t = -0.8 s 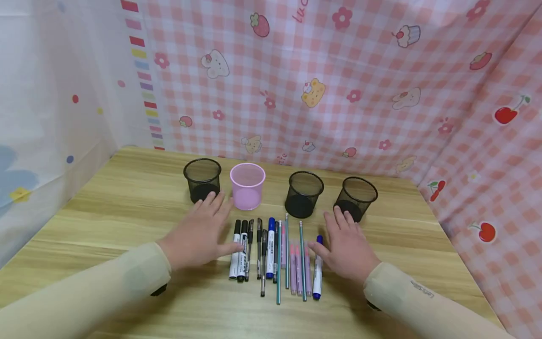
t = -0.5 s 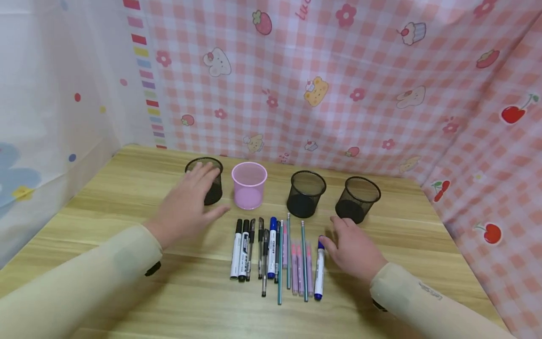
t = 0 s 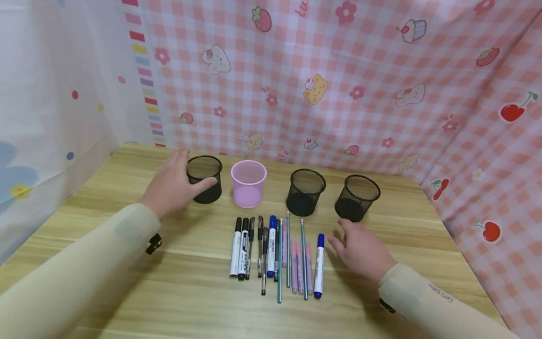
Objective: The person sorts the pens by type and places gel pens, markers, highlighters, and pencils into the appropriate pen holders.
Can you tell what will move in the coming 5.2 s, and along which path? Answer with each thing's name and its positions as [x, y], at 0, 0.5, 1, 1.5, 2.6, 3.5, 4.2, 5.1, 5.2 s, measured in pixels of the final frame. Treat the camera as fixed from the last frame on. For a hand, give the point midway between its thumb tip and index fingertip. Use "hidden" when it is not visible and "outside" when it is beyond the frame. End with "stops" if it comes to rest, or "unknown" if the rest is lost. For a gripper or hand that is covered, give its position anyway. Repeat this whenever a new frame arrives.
blue-capped white marker: [319, 266] [319, 266] [319, 266] [320, 267] [325, 268] [302, 210] [272, 177] [237, 165] [235, 166]
right hand: [330, 226] [324, 231] [321, 234] [317, 238] [317, 239] [310, 189] [288, 166] [256, 159] [253, 160]

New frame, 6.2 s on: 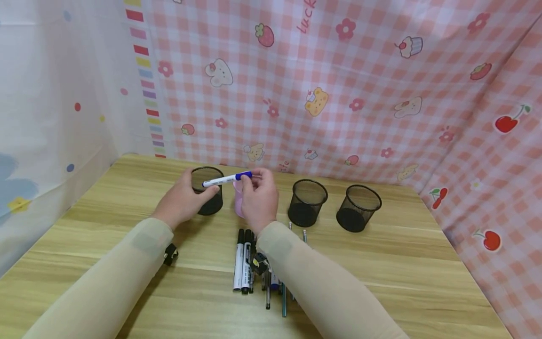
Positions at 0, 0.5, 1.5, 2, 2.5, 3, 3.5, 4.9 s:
blue-capped white marker: [228, 179] [224, 180] [210, 185] stops
blue-capped white marker: [274, 281] [274, 281] [274, 281] [274, 281] [274, 281] [274, 281] [274, 281] [279, 255]
right hand: [246, 174] [243, 175] [254, 182] [283, 196] [300, 218] [290, 228] [274, 227] [272, 234]

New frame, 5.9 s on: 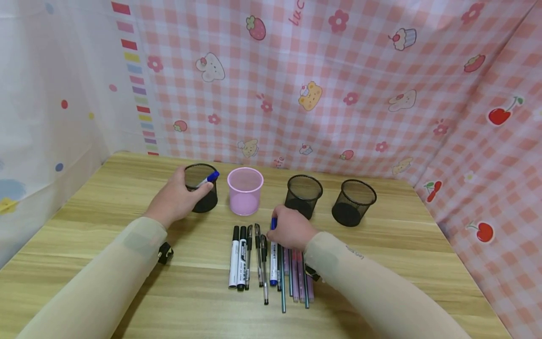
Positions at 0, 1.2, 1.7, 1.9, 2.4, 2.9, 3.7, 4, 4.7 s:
blue-capped white marker: [274, 252] [271, 234] [268, 223] [267, 219] [263, 205] [261, 193] [254, 177] [250, 174] [239, 172]
right hand: [268, 225] [274, 207] [275, 198] [276, 195] [277, 186] [279, 178] [273, 169] [269, 167] [258, 165]

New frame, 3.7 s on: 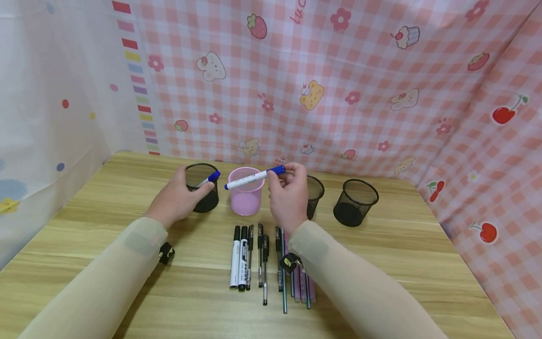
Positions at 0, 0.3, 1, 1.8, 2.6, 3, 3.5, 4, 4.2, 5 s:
blue-capped white marker: [255, 177] [251, 174] [240, 172] [229, 174] [220, 178] [205, 182] stops
right hand: [274, 169] [271, 167] [259, 165] [249, 169] [241, 174] [238, 175] [242, 177] [242, 198] [242, 205] [235, 224]

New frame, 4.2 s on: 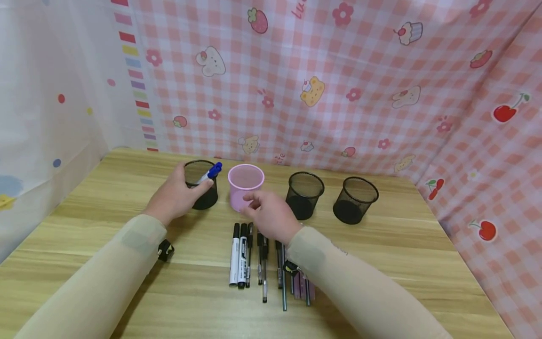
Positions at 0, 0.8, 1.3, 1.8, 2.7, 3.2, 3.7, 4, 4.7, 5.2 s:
black-capped white marker: [242, 255] [242, 255] [242, 255] [242, 255] [242, 255] [245, 259] [249, 260] [251, 260] stops
right hand: [241, 203] [234, 222] [232, 223] [231, 234] [242, 235] [246, 238] [248, 241] stops

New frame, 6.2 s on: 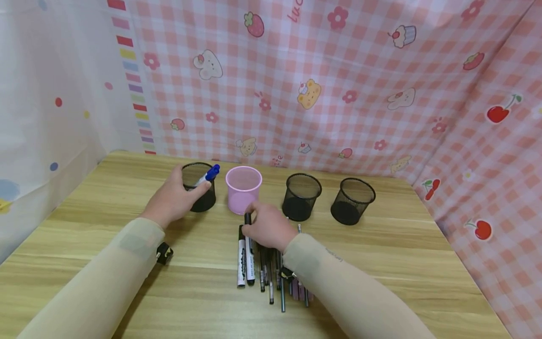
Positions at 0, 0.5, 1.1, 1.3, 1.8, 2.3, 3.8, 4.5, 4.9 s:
black-capped white marker: [249, 249] [241, 235] [237, 217] [236, 213] [238, 201] [242, 189] [238, 172] [227, 173] [223, 175]
right hand: [244, 220] [244, 206] [249, 193] [252, 189] [258, 183] [264, 178] [258, 165] [249, 166] [244, 168]

